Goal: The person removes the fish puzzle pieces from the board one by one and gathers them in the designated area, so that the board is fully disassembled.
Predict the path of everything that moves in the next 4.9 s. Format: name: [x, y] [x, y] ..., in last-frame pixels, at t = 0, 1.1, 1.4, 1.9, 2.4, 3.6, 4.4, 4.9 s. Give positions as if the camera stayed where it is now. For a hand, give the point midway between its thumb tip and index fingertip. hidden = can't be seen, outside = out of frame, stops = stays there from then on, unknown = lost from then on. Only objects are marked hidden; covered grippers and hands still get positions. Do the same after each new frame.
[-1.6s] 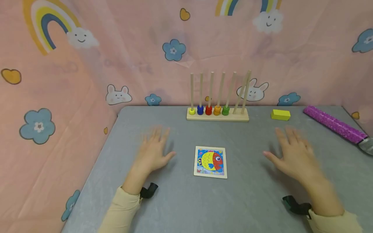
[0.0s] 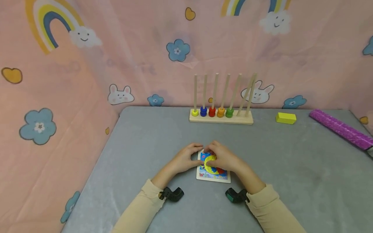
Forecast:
blue corner puzzle piece with yellow patch: [206, 157] [205, 157] [205, 157] [205, 156] [206, 155] [261, 142] [265, 143] [265, 143]
right hand: [210, 158] [210, 157] [210, 157] [208, 155] [210, 154] [266, 141] [269, 141] [267, 138]

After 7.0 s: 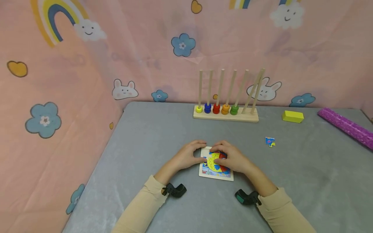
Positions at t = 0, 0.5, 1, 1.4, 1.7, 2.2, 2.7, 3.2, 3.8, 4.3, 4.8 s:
yellow, red and blue edge puzzle piece: [216, 155] [216, 155] [216, 155] [216, 154] [216, 154] [216, 153] [219, 149] [248, 143] [282, 142] [288, 144] [288, 144]
right hand: [216, 155] [216, 156] [217, 156] [219, 154] [219, 154] [220, 152] [224, 149] [252, 143] [285, 140] [291, 142] [292, 142]

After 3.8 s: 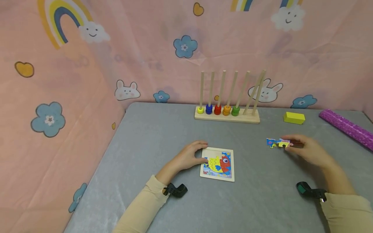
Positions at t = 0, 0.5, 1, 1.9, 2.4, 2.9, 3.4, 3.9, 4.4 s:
yellow, red and blue edge puzzle piece: [283, 143] [289, 145] stops
right hand: [286, 142] [293, 143] [293, 144] [287, 140] [260, 143] [236, 146] [228, 153] [228, 160] [228, 160]

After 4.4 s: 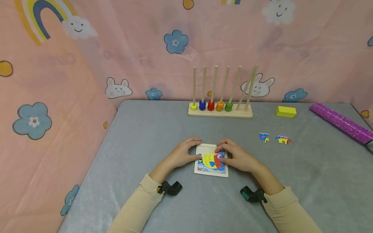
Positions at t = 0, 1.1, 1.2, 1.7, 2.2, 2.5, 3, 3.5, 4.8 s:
blue and red corner puzzle piece with fish eye: [220, 153] [221, 152] [221, 153] [221, 152] [221, 152] [224, 150] [260, 141] [294, 139] [303, 143]
right hand: [221, 156] [223, 153] [223, 153] [223, 152] [224, 151] [227, 147] [263, 139] [297, 136] [307, 139]

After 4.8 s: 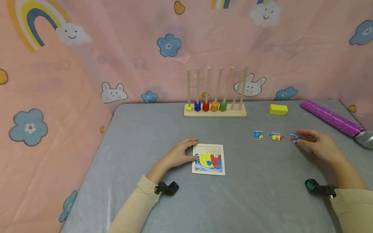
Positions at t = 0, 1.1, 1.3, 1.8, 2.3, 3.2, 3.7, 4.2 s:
right hand: [299, 135] [219, 148] [211, 150] [204, 156] [202, 158] [203, 158] [203, 157] [206, 153]

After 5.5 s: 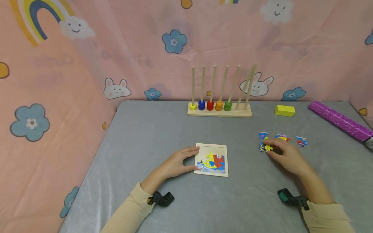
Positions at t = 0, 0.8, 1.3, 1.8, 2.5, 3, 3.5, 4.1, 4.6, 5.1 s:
right hand: [269, 146] [269, 148] [268, 145] [255, 146] [222, 152] [216, 156] [216, 158] [217, 158] [217, 157] [217, 155]

